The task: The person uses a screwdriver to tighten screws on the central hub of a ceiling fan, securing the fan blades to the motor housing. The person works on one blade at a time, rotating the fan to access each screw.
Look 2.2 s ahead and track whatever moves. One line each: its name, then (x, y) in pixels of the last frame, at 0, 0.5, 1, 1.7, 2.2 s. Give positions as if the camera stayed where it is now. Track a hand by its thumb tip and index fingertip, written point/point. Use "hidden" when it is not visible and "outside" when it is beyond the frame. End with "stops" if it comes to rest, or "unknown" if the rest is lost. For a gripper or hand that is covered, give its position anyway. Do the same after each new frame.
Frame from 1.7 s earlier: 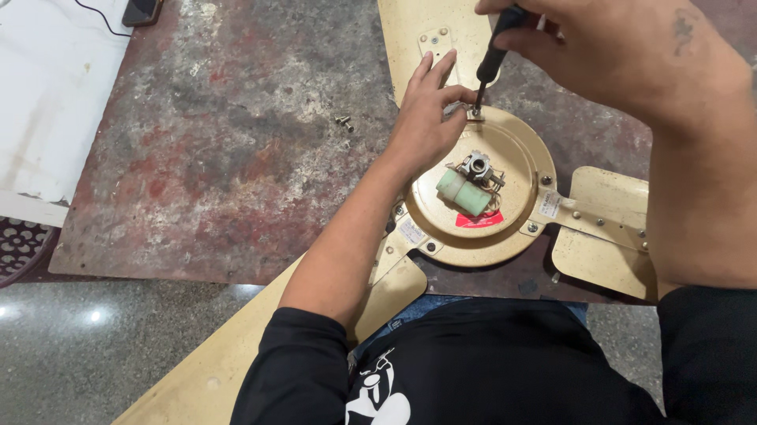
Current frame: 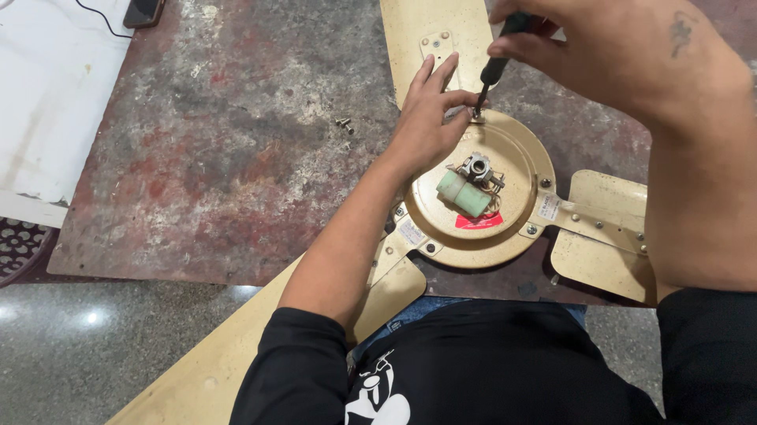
right hand: (504, 49)/(510, 22) (511, 38)/(505, 16) (507, 51)/(497, 10) (529, 34)/(514, 3) (520, 27)/outside

